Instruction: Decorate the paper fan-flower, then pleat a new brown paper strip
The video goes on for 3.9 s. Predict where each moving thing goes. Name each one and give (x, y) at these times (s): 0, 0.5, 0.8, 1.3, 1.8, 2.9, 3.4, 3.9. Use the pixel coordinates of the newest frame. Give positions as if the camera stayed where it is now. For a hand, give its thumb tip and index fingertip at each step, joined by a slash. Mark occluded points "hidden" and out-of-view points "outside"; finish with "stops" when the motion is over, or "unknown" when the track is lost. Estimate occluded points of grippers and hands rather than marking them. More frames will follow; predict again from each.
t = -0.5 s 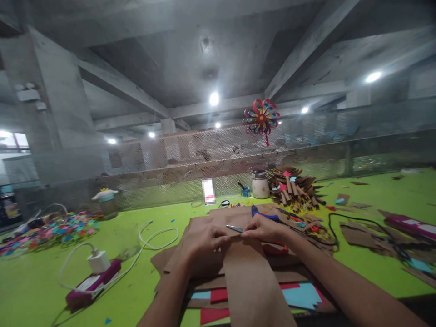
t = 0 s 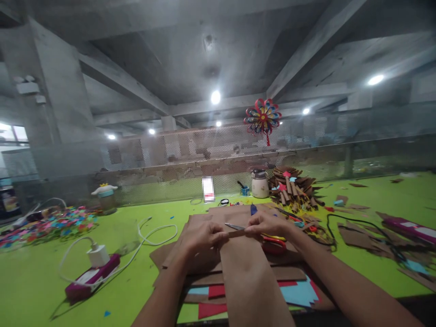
long brown paper strip: (250, 282) (250, 279) (257, 280) (234, 170) (218, 282) outside (241, 321) outside
left hand: (229, 235)/(223, 246) (226, 228)/(221, 240) (230, 227)/(229, 238) (229, 226)/(233, 229) unknown
right hand: (247, 233)/(251, 238) (251, 217)/(251, 226) (247, 232)/(234, 220) (241, 227)/(245, 235) (242, 243)/(239, 248) (241, 244)/(246, 249) (240, 248)/(239, 249) (243, 250)/(244, 252)

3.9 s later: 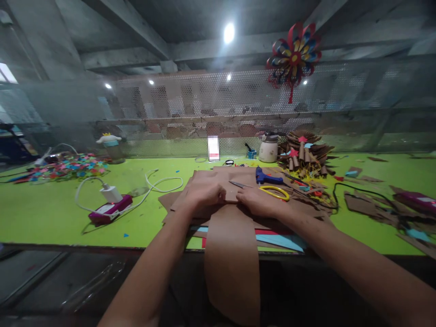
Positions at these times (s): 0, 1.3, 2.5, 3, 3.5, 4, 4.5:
long brown paper strip: (232, 259) (236, 245) (244, 239) (263, 237) (263, 232) (269, 234) (268, 230)
right hand: (242, 203)/(242, 204) (238, 189)/(235, 182) (244, 186)/(244, 190) (247, 184)/(246, 188) (249, 181)/(251, 187) (252, 180)/(249, 184) (251, 179)/(248, 184)

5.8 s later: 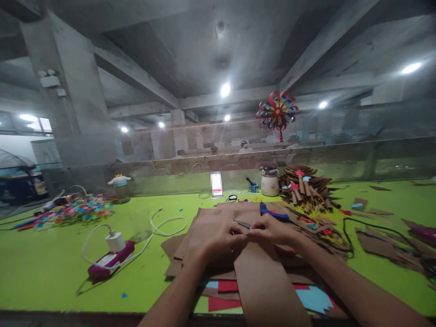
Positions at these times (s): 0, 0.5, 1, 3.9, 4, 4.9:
long brown paper strip: (264, 283) (262, 289) (265, 291) outside outside outside
right hand: (250, 234)/(255, 241) (249, 241)/(255, 248) (250, 241)/(261, 249) (250, 242)/(247, 244) (251, 242)/(248, 244) (256, 246)/(256, 247)

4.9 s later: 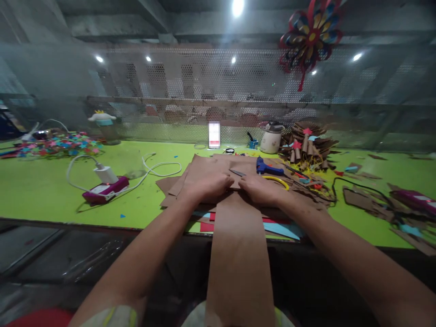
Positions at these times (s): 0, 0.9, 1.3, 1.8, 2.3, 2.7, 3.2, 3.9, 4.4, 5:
long brown paper strip: (239, 258) (252, 242) (246, 242) (249, 238) (260, 238) (259, 236) (262, 232) (273, 231) (283, 229) (286, 231)
left hand: (229, 189)/(226, 191) (234, 179)/(227, 188) (234, 179)/(232, 187) (237, 179)/(236, 185) (240, 179)/(240, 184) (244, 178)/(242, 182) (237, 177)/(235, 181) (234, 183)/(238, 183) (236, 182)/(233, 188) (238, 178)/(236, 188)
right hand: (244, 190)/(244, 191) (240, 181)/(237, 183) (241, 181)/(236, 174) (243, 175)/(245, 180) (242, 174)/(244, 179) (242, 177)/(242, 178) (244, 171)/(248, 176) (251, 167)/(252, 173) (253, 165)/(253, 171) (254, 165)/(256, 171)

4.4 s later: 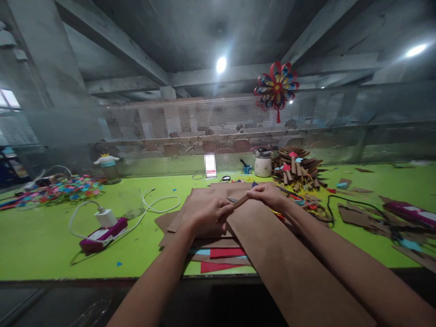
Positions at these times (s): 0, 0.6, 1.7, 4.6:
long brown paper strip: (287, 260) (291, 262) (260, 260) (247, 294)
right hand: (248, 194)/(250, 199) (250, 193)/(253, 198) (243, 207)/(248, 214) (246, 219)/(246, 222)

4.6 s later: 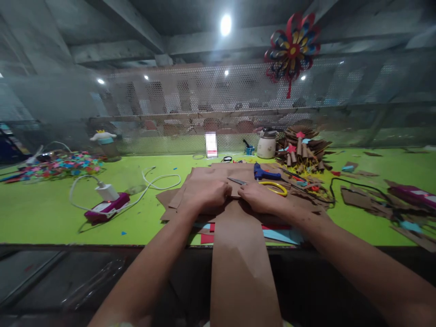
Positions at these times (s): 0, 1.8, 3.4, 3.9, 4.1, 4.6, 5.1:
long brown paper strip: (242, 262) (249, 251) (247, 246) (243, 245) (239, 245) (257, 248) (251, 242)
right hand: (245, 198)/(244, 200) (242, 189)/(248, 196) (244, 189)/(250, 196) (246, 187)/(258, 195) (244, 187)/(254, 196) (244, 185)/(250, 191) (249, 180)/(251, 185)

